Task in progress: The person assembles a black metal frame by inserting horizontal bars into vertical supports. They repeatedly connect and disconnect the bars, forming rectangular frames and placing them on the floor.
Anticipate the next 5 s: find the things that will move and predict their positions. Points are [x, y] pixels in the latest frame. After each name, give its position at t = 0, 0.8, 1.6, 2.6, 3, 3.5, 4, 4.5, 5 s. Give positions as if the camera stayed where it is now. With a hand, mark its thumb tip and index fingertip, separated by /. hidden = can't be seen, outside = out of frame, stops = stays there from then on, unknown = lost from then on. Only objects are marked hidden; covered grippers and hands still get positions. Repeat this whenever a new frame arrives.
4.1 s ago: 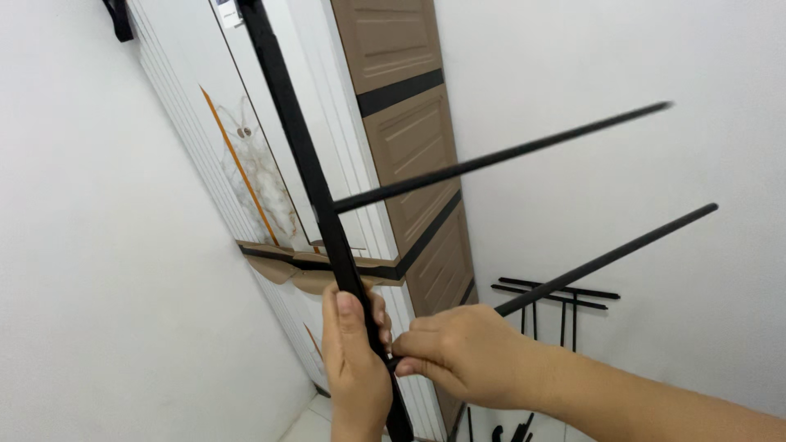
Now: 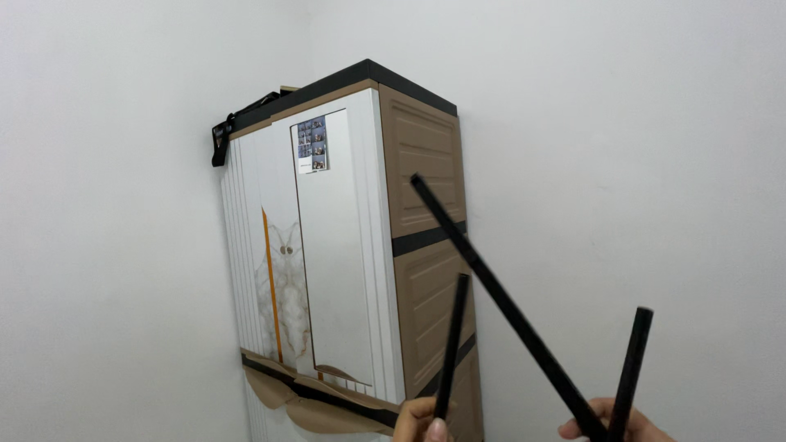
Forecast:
black metal frame section with two round rods: [452, 356] [428, 375] [445, 362] [482, 338] [489, 348] outside outside [505, 385] outside
black square metal support bar: [540, 350] [611, 333] [534, 370] [565, 361] [564, 379] [561, 391] [562, 395] [574, 408] [585, 429]
left hand: [437, 414]/[435, 409] [416, 401]/[416, 370] [433, 376]/[422, 405] [471, 353]/[463, 381] [479, 363]/[466, 388] [480, 379]/[462, 398] [483, 386]/[461, 404] [500, 396]/[482, 431] [511, 416]/[481, 437]
right hand: [575, 421]/[575, 399] [647, 397]/[658, 337] [582, 391]/[536, 377] [596, 396]/[564, 343] [563, 343]/[536, 326] [555, 350]/[529, 318] [550, 363]/[536, 319] [560, 379]/[539, 332] [558, 352]/[523, 339]

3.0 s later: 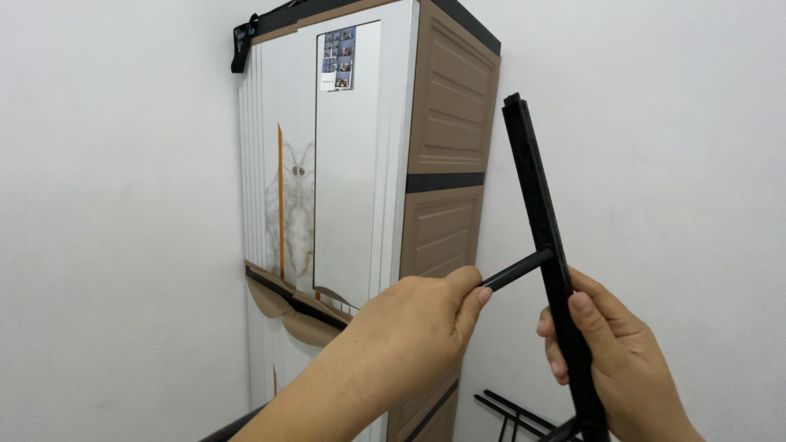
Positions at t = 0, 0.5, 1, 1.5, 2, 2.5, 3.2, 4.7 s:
black metal frame section with two round rods: [501, 279] [269, 395] [281, 385] [511, 319] [272, 420] [311, 406] [334, 429] [320, 409]
black square metal support bar: [571, 329] [566, 339] [566, 343] [577, 358] [585, 379] [557, 358] [567, 208] [558, 383]
left hand: [487, 291]/[466, 316] [485, 306]/[460, 325] [487, 315]/[457, 330] [504, 328]/[474, 360] [511, 350]/[471, 366] [479, 349]/[450, 351] [493, 343]/[465, 351] [491, 344]/[460, 347]
right hand: [580, 292]/[553, 272] [571, 297]/[547, 262] [562, 309]/[555, 263] [569, 327]/[555, 278] [575, 299]/[536, 281] [535, 295]/[516, 324] [538, 283]/[527, 277] [511, 295]/[511, 306]

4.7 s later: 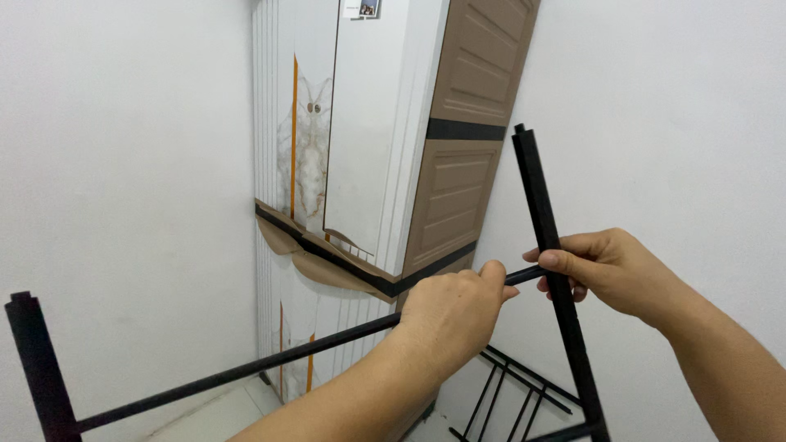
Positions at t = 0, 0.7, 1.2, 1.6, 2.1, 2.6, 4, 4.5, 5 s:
black metal frame section with two round rods: [338, 344] [519, 272] [367, 363] [385, 427] [326, 391] [355, 375] [447, 343] [457, 342] [533, 323]
black square metal support bar: [574, 338] [604, 319] [580, 337] [598, 303] [610, 274] [576, 272] [614, 310] [624, 326] [545, 195]
left hand: [513, 294]/[480, 296] [517, 283]/[495, 305] [508, 295]/[483, 303] [509, 254]/[492, 276] [510, 269]/[489, 288] [542, 298]/[509, 301] [591, 271]/[555, 277] [580, 280]/[546, 285] [516, 218]/[496, 230]
right hand: [535, 250]/[532, 262] [529, 226]/[512, 245] [525, 248]/[518, 252] [576, 273]/[549, 252] [564, 290]/[542, 243] [528, 213]/[526, 242] [584, 244]/[572, 259] [584, 244]/[558, 270] [628, 270]/[620, 270]

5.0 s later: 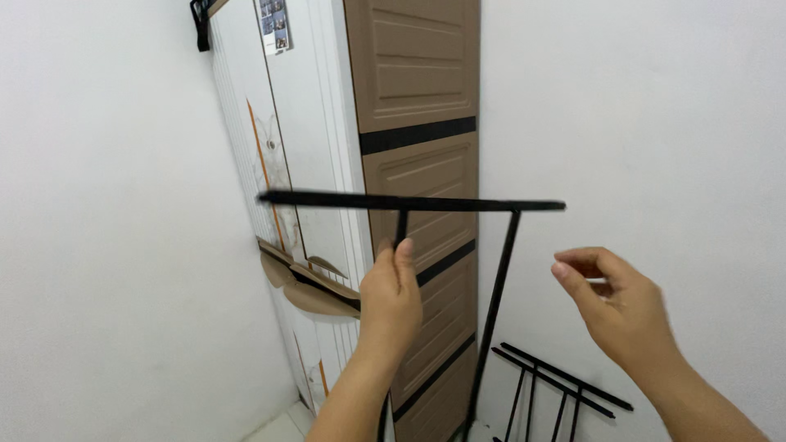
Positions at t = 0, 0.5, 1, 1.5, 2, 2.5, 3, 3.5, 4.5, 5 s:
black metal frame section with two round rods: [442, 350] [469, 373] [502, 384] [536, 421] [706, 436] outside outside outside outside [716, 426]
black square metal support bar: [442, 204] [434, 243] [453, 213] [478, 248] [486, 292] [496, 293] [498, 298] [500, 298] [474, 301] [484, 270]
left hand: [405, 239]/[404, 248] [375, 304]/[402, 323] [429, 291]/[415, 298] [495, 262]/[456, 208] [494, 265]/[505, 274] [501, 262]/[521, 278] [503, 264]/[518, 288] [498, 261]/[517, 285] [488, 272]/[491, 268] [526, 232]/[513, 234]
right hand: [560, 269]/[563, 266] [523, 268]/[510, 245] [531, 231]/[525, 211] [590, 263]/[577, 243] [559, 318]/[549, 293] [595, 306]/[584, 280] [580, 326]/[582, 290] [588, 330]/[584, 298] [539, 289]/[518, 288] [544, 280]/[547, 242]

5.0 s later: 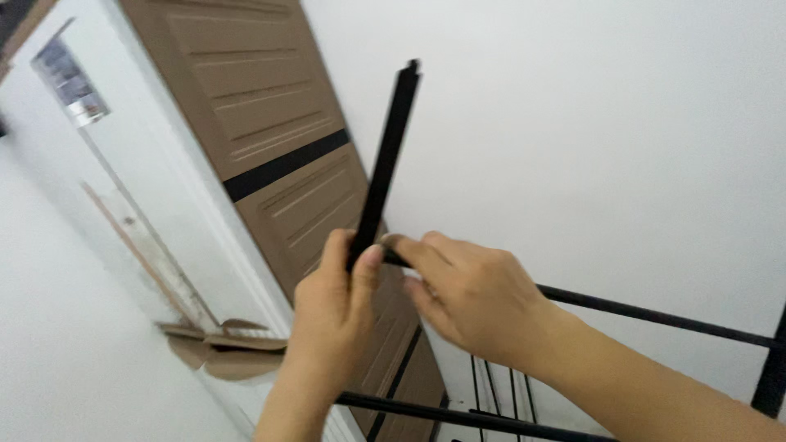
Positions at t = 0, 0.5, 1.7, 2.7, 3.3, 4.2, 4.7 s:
black metal frame section with two round rods: [565, 362] [466, 394] [403, 433] outside outside [406, 360] [409, 352]
black square metal support bar: [350, 295] [350, 275] [333, 267] [325, 295] [321, 282] [344, 194] [336, 167]
left hand: [374, 245]/[370, 247] [393, 228]/[382, 254] [421, 240]/[385, 245] [430, 239]/[396, 256] [431, 251]/[395, 259] [316, 289]/[339, 307] [313, 258]/[331, 284]
right hand: [407, 284]/[398, 246] [417, 258]/[411, 251] [419, 243]/[404, 285] [416, 253]/[402, 274] [423, 254]/[422, 290] [424, 230]/[405, 248] [418, 216]/[415, 237]

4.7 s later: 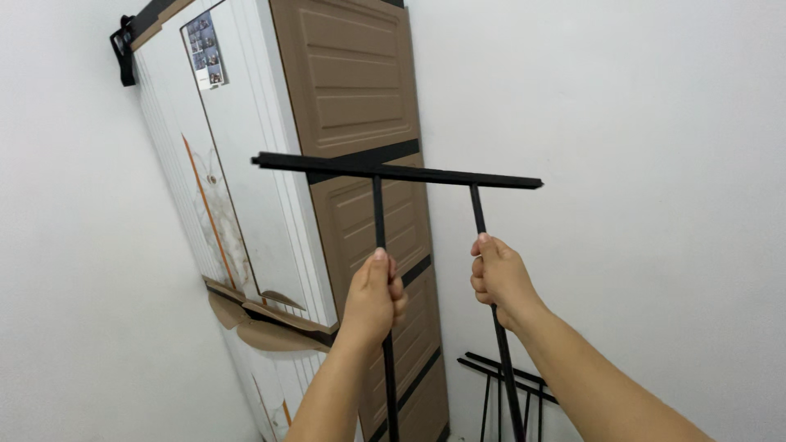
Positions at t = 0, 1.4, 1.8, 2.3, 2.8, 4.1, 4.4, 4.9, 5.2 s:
black metal frame section with two round rods: [448, 362] [469, 440] [447, 356] [448, 338] [438, 318] [490, 343] [480, 302] [493, 287] [495, 287]
black square metal support bar: [418, 174] [438, 279] [425, 242] [432, 246] [431, 223] [636, 280] [670, 273] [685, 278] [684, 289]
right hand: [483, 237]/[475, 256] [526, 424]/[508, 438] [493, 334]/[484, 344] [492, 337]/[492, 341] [510, 289]/[511, 276] [612, 265]/[616, 287] [661, 251]/[647, 278] [680, 254]/[666, 281] [681, 264]/[670, 287]

